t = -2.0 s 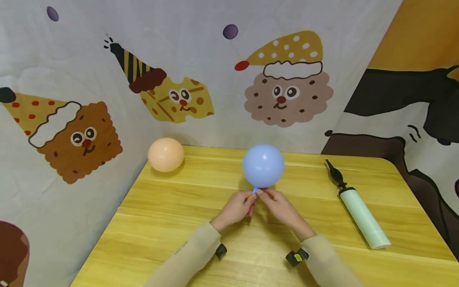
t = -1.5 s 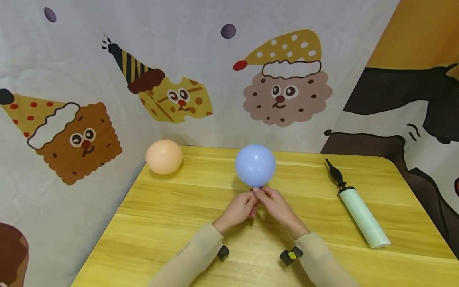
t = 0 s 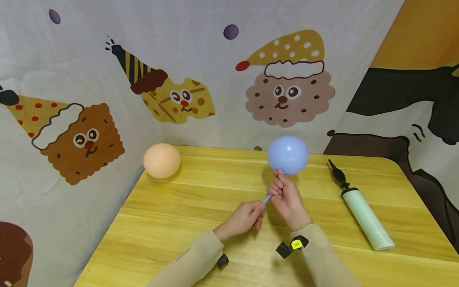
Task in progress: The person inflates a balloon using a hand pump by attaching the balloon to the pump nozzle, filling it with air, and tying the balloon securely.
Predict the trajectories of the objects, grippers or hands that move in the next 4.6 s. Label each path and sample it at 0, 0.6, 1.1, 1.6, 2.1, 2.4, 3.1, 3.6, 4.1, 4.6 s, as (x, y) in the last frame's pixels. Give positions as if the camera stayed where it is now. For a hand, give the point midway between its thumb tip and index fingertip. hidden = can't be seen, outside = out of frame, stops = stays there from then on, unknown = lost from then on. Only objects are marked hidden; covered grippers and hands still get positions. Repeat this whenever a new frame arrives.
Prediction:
blue balloon: (288, 155) (259, 162) (253, 175) (238, 186) (230, 190) (226, 186) (222, 185) (227, 184) (226, 185) (213, 177)
left hand: (265, 213) (256, 198) (256, 192) (262, 198) (257, 203) (247, 195) (245, 194) (251, 200) (249, 202) (236, 182)
right hand: (280, 172) (264, 186) (264, 198) (255, 205) (250, 209) (255, 204) (255, 204) (257, 205) (263, 209) (279, 207)

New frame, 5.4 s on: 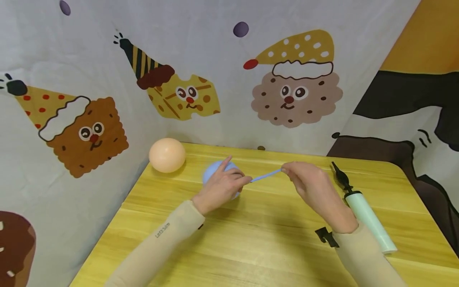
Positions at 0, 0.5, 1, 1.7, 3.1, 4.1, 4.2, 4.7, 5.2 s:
blue balloon: (222, 179) (241, 221) (244, 213) (249, 207) (248, 210) (245, 227) (245, 228) stops
left hand: (247, 183) (258, 188) (255, 170) (257, 171) (262, 188) (258, 199) stops
right hand: (286, 173) (278, 160) (273, 169) (267, 191) (270, 182) (260, 197) (260, 198) (261, 199) (265, 201)

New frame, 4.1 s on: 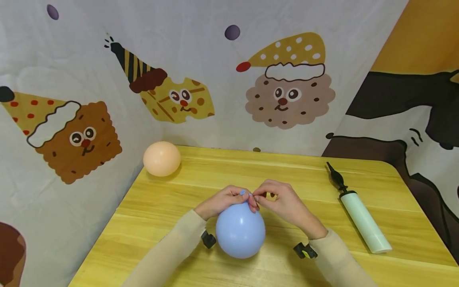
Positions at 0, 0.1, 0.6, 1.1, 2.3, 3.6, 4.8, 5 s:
blue balloon: (240, 230) (240, 231) (242, 231) (243, 234) (246, 233) (248, 231) (257, 222) (258, 222)
right hand: (255, 199) (255, 200) (256, 201) (259, 204) (273, 213) (265, 196) (266, 194) (265, 192)

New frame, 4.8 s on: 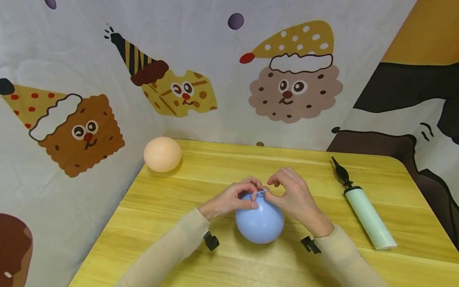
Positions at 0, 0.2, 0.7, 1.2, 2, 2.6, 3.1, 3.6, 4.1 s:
blue balloon: (260, 218) (261, 218) (257, 216) (256, 208) (255, 202) (251, 199) (249, 199) (248, 206) (249, 204)
left hand: (258, 205) (261, 201) (261, 196) (261, 190) (262, 194) (258, 195) (250, 190) (255, 196) (247, 189)
right hand: (269, 190) (268, 188) (267, 190) (267, 187) (268, 192) (267, 194) (266, 195) (262, 199) (264, 189)

